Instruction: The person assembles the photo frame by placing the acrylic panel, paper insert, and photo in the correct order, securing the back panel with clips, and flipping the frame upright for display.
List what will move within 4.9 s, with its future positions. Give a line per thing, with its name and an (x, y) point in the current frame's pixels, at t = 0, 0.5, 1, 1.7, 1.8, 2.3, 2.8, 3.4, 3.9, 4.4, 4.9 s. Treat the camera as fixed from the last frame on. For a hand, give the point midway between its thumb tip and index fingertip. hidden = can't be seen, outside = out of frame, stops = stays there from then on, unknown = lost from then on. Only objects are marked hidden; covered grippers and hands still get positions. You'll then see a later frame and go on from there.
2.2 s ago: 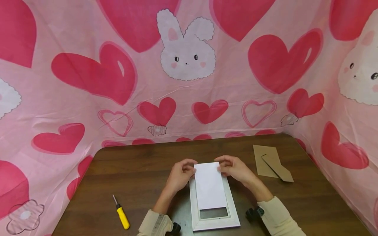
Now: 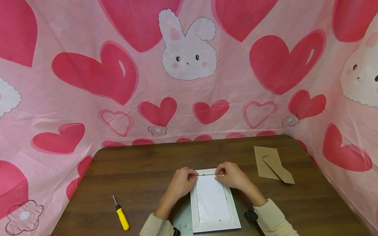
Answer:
white paper sheet: (213, 197) (213, 197) (213, 197) (214, 197) (213, 197) (204, 184) stops
left hand: (197, 179) (198, 180) (198, 181) (199, 179) (200, 176) (203, 165) (212, 162) (229, 166) (236, 166) (240, 166) (248, 165)
right hand: (217, 179) (217, 179) (216, 179) (219, 178) (220, 177) (227, 175) (237, 174) (250, 171) (258, 166) (268, 162) (279, 162)

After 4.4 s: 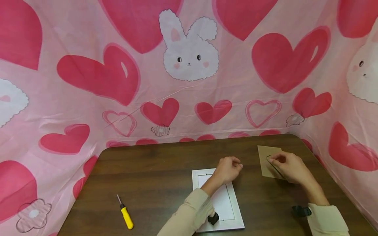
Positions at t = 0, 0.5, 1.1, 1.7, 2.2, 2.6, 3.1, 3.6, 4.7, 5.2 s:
brown back panel with stand: (272, 163) (272, 163) (276, 164) (277, 165) (275, 164) (273, 165) (268, 162) (260, 159) (241, 159) (230, 158)
left hand: (243, 166) (251, 165) (261, 166) (265, 165) (263, 167) (264, 174) (260, 170) (250, 167) (233, 166) (221, 165)
right hand: (271, 162) (283, 161) (290, 163) (286, 165) (284, 165) (284, 165) (275, 163) (267, 160) (250, 159) (240, 158)

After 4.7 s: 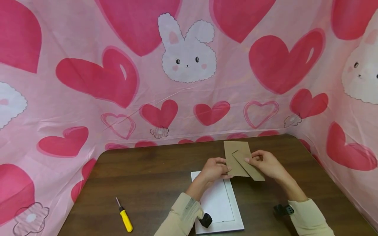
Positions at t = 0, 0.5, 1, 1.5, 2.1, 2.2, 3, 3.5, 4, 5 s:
brown back panel with stand: (239, 159) (229, 159) (218, 160) (215, 167) (217, 173) (218, 175) (218, 189) (218, 195) (215, 197) (215, 198)
left hand: (232, 167) (220, 166) (209, 167) (204, 175) (207, 183) (207, 184) (200, 179) (199, 179) (201, 185) (202, 188)
right hand: (249, 160) (239, 159) (234, 156) (227, 152) (225, 159) (226, 161) (224, 173) (223, 178) (221, 180) (224, 184)

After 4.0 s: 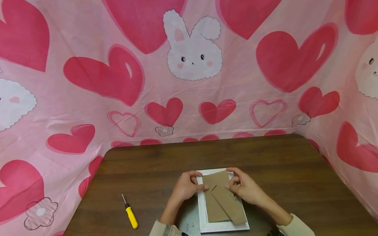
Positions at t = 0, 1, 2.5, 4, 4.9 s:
right hand: (226, 179) (229, 184) (231, 203) stops

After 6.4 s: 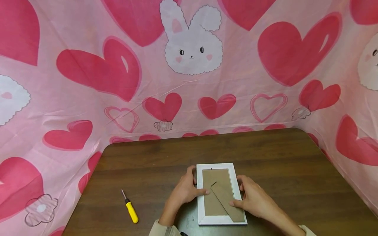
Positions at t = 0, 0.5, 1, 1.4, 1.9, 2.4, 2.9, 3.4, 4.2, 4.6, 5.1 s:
white photo frame: (220, 193) (218, 193) (210, 187) stops
brown back panel with stand: (219, 192) (218, 193) (209, 187) stops
yellow-handled screwdriver: (130, 207) (130, 207) (130, 207) (130, 207) (130, 207) (130, 207) (132, 207) (154, 194) (206, 178) (212, 173) (219, 166)
left hand: (202, 181) (202, 186) (195, 179) (193, 179) (177, 180) unknown
right hand: (233, 195) (230, 197) (222, 191) (217, 177) (201, 177) (211, 181) (216, 179) (213, 180) (203, 178) (209, 177) (217, 170)

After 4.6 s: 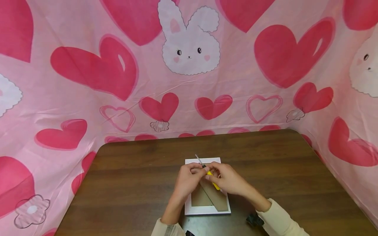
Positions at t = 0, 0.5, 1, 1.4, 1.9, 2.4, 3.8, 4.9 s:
yellow-handled screwdriver: (209, 172) (215, 165) (219, 163) (217, 160) (213, 161) (213, 162) stops
left hand: (207, 171) (199, 167) (192, 171) stops
right hand: (205, 177) (214, 170) (210, 166) (210, 163) (206, 164) (204, 165) stops

